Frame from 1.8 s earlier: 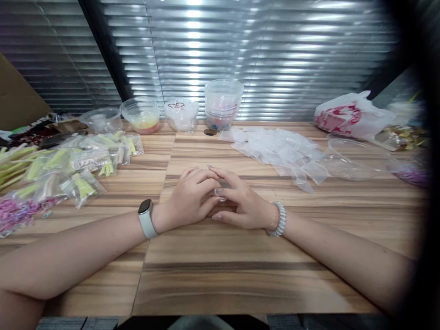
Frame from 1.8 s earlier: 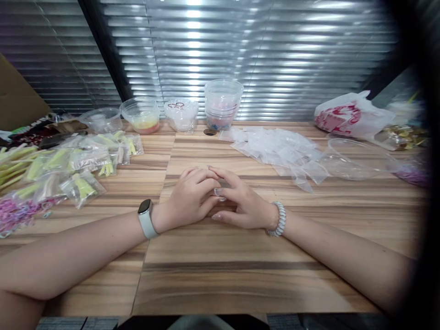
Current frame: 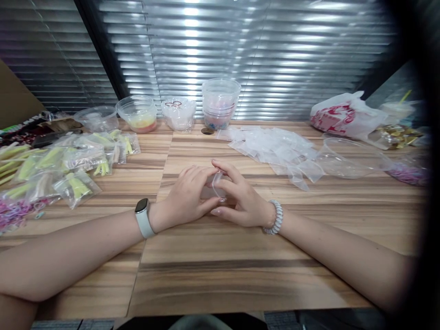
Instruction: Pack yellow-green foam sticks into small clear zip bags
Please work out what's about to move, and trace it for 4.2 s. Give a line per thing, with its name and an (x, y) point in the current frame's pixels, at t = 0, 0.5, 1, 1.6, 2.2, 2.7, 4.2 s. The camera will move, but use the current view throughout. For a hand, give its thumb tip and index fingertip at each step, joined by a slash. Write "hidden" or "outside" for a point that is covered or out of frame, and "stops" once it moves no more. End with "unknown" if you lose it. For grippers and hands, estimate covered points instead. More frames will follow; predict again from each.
left hand: (221, 199)/(220, 172) (222, 201)/(222, 174) (223, 201)/(221, 172) (222, 198)/(219, 184) (220, 197)/(218, 180) (215, 192)/(218, 175) (219, 196)/(220, 178)
right hand: (213, 213)/(212, 191) (214, 210)/(213, 189) (215, 208)/(214, 192) (214, 210)/(212, 193) (213, 206)/(213, 195) (215, 193)/(212, 194) (211, 207)/(211, 197)

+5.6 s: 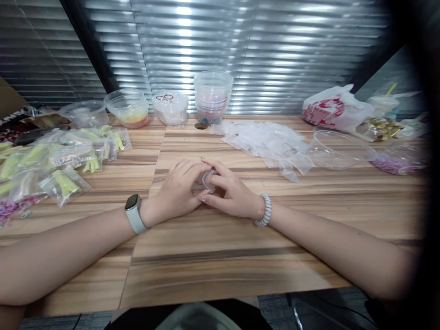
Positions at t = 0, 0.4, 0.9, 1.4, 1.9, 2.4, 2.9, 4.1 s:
right hand: (203, 198)/(209, 193) (205, 195)/(202, 188) (209, 189)/(203, 186) (208, 189)/(204, 188) (206, 193)/(207, 194) (208, 188)/(206, 194) (208, 197)/(201, 188) (204, 193)/(197, 185)

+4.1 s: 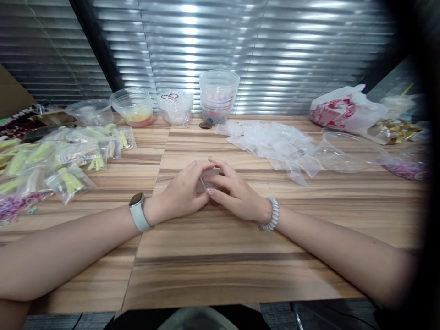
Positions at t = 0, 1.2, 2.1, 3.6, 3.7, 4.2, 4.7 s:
small clear zip bag: (204, 183) (201, 180) (205, 180) (207, 187) (207, 187) (210, 191) (211, 192)
left hand: (210, 189)/(217, 166) (214, 184)/(209, 178) (216, 188)/(216, 172) (212, 189)/(213, 185) (214, 191)/(216, 179) (217, 192)/(214, 188) (215, 193)/(213, 194)
right hand: (209, 194)/(202, 185) (209, 196)/(205, 185) (209, 196)/(205, 185) (204, 211)/(201, 196) (204, 212)/(206, 198) (203, 217)/(198, 201) (203, 217)/(197, 200)

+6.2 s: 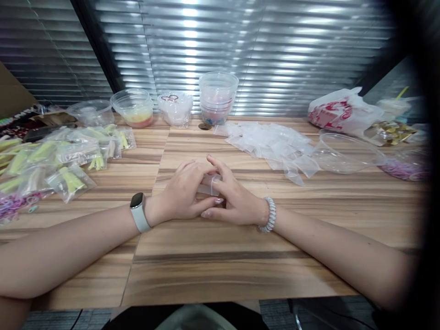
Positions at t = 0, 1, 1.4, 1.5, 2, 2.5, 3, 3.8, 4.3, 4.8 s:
left hand: (218, 199)/(218, 174) (206, 188)/(219, 175) (209, 193)/(221, 177) (210, 195)/(222, 178) (216, 200)/(222, 180) (216, 197)/(219, 178) (212, 195)/(218, 179) (216, 193)/(217, 172) (217, 197)/(221, 183) (214, 191)/(218, 167)
right hand: (204, 218)/(206, 194) (204, 207)/(203, 192) (203, 205)/(206, 195) (203, 205)/(208, 194) (206, 205)/(207, 194) (204, 205)/(202, 190) (204, 202)/(199, 182) (208, 203)/(202, 171) (206, 206)/(201, 188) (208, 202)/(201, 182)

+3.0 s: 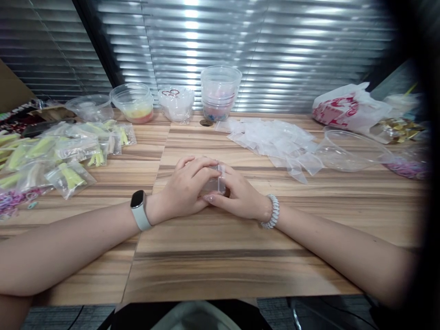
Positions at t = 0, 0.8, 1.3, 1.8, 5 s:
small clear zip bag: (215, 182) (214, 179) (217, 182) (213, 177) (208, 175)
left hand: (214, 192)/(220, 176) (218, 191)/(220, 169) (219, 195)/(223, 180) (216, 189)/(221, 164) (212, 184)/(217, 162)
right hand: (206, 199)/(201, 180) (210, 201)/(204, 168) (208, 203)/(203, 185) (210, 200)/(203, 179) unknown

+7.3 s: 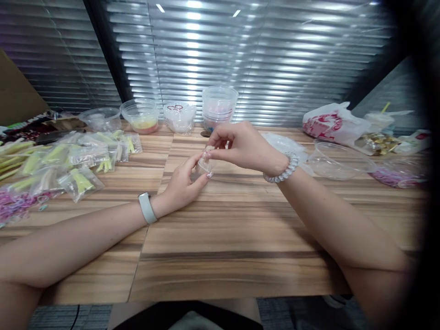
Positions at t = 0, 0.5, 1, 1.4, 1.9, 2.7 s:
bunch of pale foam sticks: (206, 159) (201, 166) (200, 170) (201, 167) (205, 178) (210, 173)
left hand: (210, 173)/(211, 154) (200, 167)/(208, 155) unknown
right hand: (208, 155)/(211, 150) (202, 156)/(204, 158) (201, 156)/(198, 156) (210, 148)/(202, 143) (209, 161)/(206, 159) (207, 160)/(202, 151)

